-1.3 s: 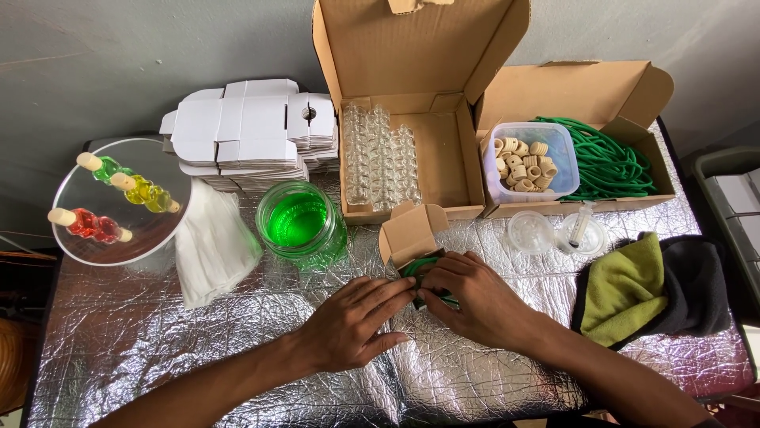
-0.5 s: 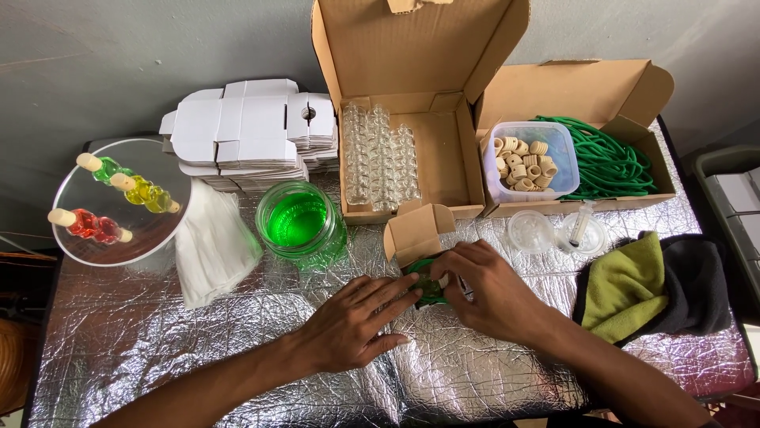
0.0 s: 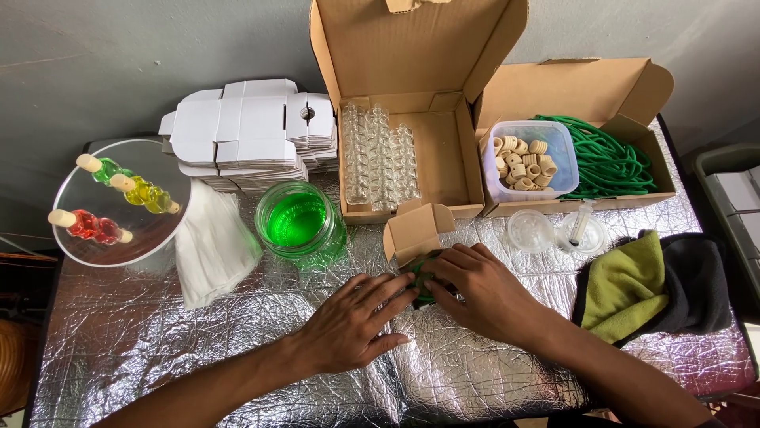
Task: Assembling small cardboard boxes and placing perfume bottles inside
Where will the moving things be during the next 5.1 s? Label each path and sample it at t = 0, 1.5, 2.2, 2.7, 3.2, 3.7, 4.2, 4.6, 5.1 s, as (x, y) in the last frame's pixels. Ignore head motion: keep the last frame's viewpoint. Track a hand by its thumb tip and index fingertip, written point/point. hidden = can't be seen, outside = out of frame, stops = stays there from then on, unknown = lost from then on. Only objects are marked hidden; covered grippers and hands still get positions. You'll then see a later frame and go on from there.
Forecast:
left hand: (407, 341)/(416, 290) (405, 344)/(413, 309) (405, 343)/(416, 300) (406, 342)/(416, 295) (405, 342)/(414, 296) (404, 347)/(416, 296) (405, 346)/(418, 304) (406, 348)/(420, 295) (406, 344)/(414, 296)
right hand: (427, 286)/(419, 271) (442, 316)/(442, 291) (441, 317)/(429, 285) (441, 302)/(416, 282) (450, 295)/(423, 287) (463, 298)/(425, 291) (456, 280)/(426, 280) (440, 276)/(421, 267) (429, 287)/(420, 269)

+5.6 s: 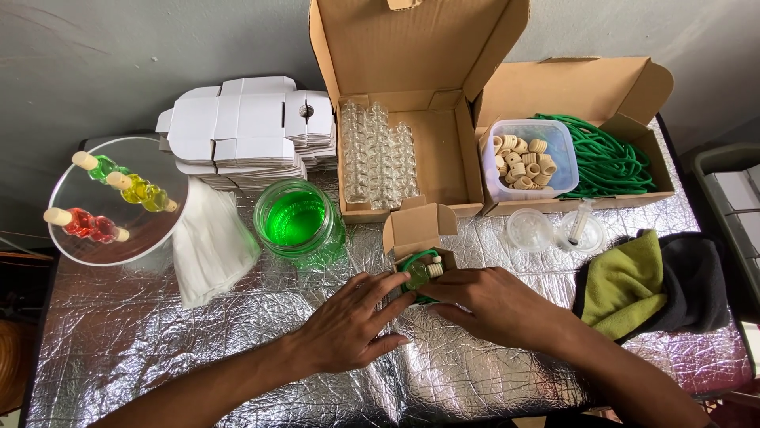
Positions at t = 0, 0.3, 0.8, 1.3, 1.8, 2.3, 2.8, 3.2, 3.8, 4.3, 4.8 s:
left hand: (407, 342)/(415, 292) (406, 342)/(414, 294) (407, 343)/(413, 295) (407, 343)/(412, 296) (406, 343)/(414, 295) (406, 342)/(414, 295) (404, 328)/(400, 267) (403, 328)/(402, 267) (401, 318)/(403, 267) stops
right hand: (432, 311)/(414, 291) (435, 299)/(418, 291) (437, 299)/(419, 298) (435, 291)/(416, 258) (443, 291)/(414, 265) (459, 274)/(431, 275) (456, 262)/(439, 253) (445, 269)/(432, 261) (432, 316)/(421, 261) (432, 311)/(420, 266) (433, 315)/(427, 258)

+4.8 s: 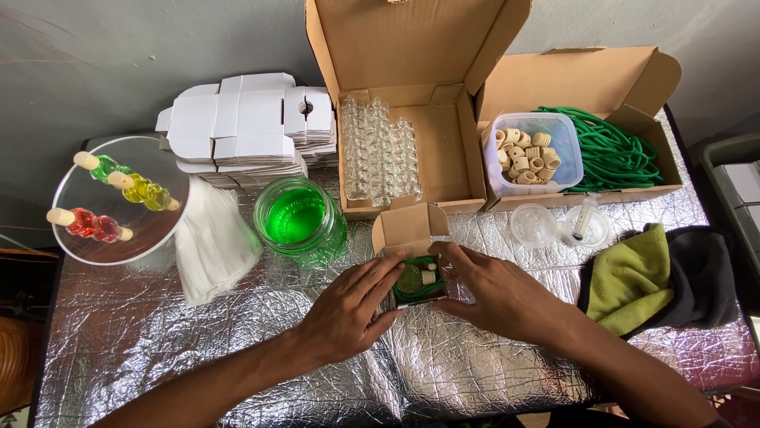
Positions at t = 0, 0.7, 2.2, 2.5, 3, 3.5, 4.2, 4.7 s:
small white cardboard box with brown interior: (414, 265) (412, 265) (416, 274) (417, 276) (419, 277) (420, 280) (417, 278) (413, 280)
left hand: (402, 314)/(402, 265) (402, 312)/(393, 256) (401, 318)/(378, 243) (399, 311)/(390, 249) (400, 311)/(394, 248) (403, 319)/(395, 250) (394, 307)/(395, 255) (392, 304)/(387, 254)
right hand: (435, 312)/(428, 255) (437, 308)/(437, 256) (434, 327)/(436, 229) (431, 313)/(436, 226) (436, 314)/(434, 233) (438, 316)/(431, 249) (445, 293)/(426, 264) (445, 296)/(420, 252)

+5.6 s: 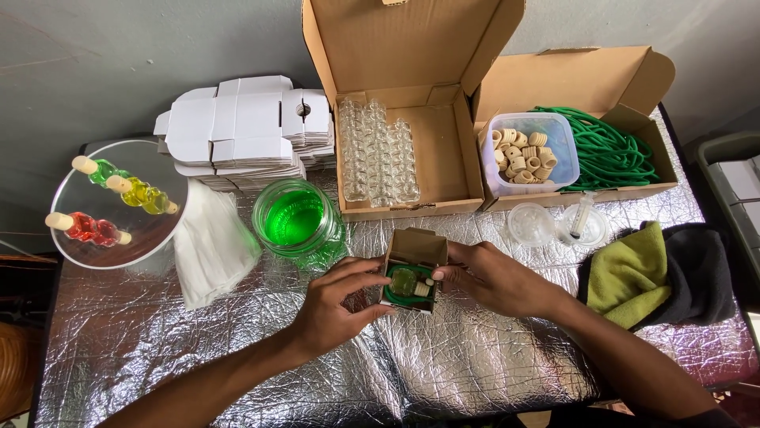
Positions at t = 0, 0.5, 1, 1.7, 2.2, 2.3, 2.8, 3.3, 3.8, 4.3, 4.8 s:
small white cardboard box with brown interior: (413, 276) (412, 282) (408, 284) (408, 286) (410, 288) (409, 288) (411, 300) (416, 308) (413, 295) (399, 276) (398, 277)
perfume bottle with wooden cap and green cord: (408, 284) (409, 292) (407, 290) (408, 291) (408, 293) (408, 294) (408, 300) (412, 309) (410, 296) (397, 278) (396, 278)
left hand: (392, 313)/(387, 279) (390, 301)/(377, 270) (389, 299)/(374, 258) (388, 296)/(373, 271) (389, 304)/(382, 283) (388, 302)/(383, 281) (388, 307)/(383, 281) (390, 348)/(394, 281) (394, 326)/(386, 267) (392, 313)/(369, 266) (390, 313)/(370, 266)
right hand: (440, 276)/(435, 274) (440, 278)/(428, 274) (438, 275)/(438, 292) (429, 282)/(429, 291) (431, 289)/(431, 293) (431, 289)/(428, 292) (433, 309)/(411, 283) (434, 320)/(412, 289) (436, 310)/(407, 269) (436, 300)/(437, 271) (437, 297)/(432, 284)

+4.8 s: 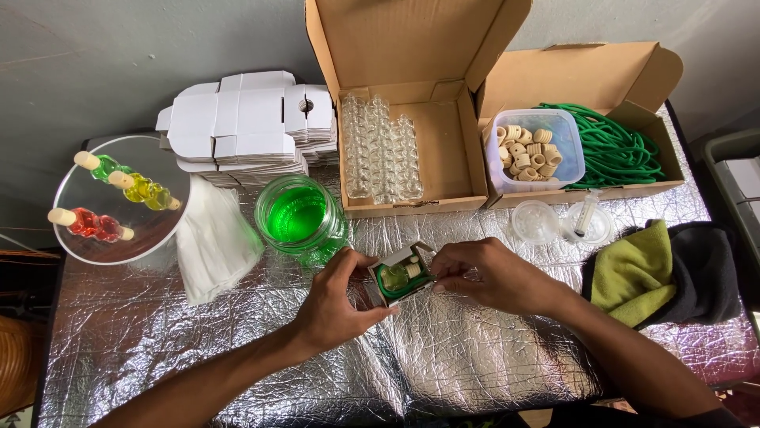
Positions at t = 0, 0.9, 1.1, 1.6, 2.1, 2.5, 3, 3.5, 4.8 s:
left hand: (393, 311)/(373, 264) (394, 312)/(374, 267) (394, 311)/(376, 263) (395, 312)/(378, 261) (393, 313)/(380, 261) (395, 313)/(382, 261) (396, 314)/(392, 253) (394, 313)/(390, 258) (399, 322)/(390, 260)
right hand: (441, 295)/(435, 283) (437, 264)/(440, 262) (438, 263)/(441, 263) (436, 272)/(437, 275) (441, 275)/(418, 249) (447, 280)/(423, 253) (440, 280)/(427, 257) (437, 286)/(426, 261) (434, 283)/(422, 261)

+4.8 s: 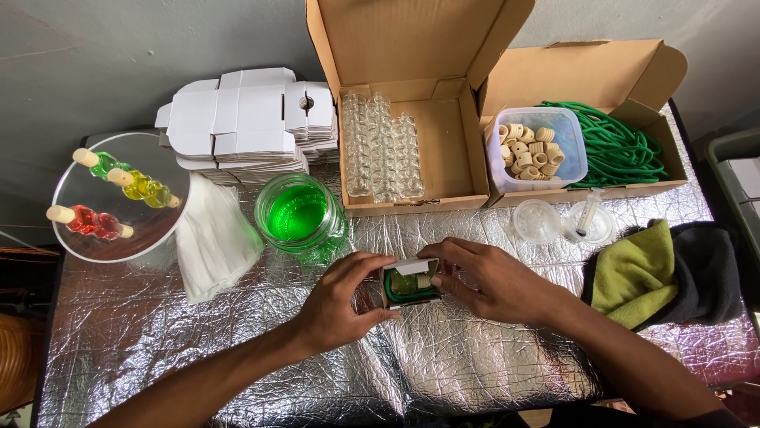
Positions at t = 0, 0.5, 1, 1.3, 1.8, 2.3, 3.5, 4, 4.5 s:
left hand: (399, 320)/(391, 258) (394, 312)/(392, 260) (394, 310)/(393, 259) (392, 309)/(394, 260) (395, 311)/(391, 255) (396, 310)/(383, 255) (389, 299)/(378, 280) (388, 299)/(376, 273) (387, 298)/(385, 263)
right hand: (435, 282)/(423, 259) (431, 281)/(413, 256) (436, 283)/(410, 248) (437, 306)/(407, 246) (426, 293)/(404, 247) (422, 285)/(416, 257) (432, 255)/(424, 233) (428, 297)/(411, 274) (418, 296)/(402, 269)

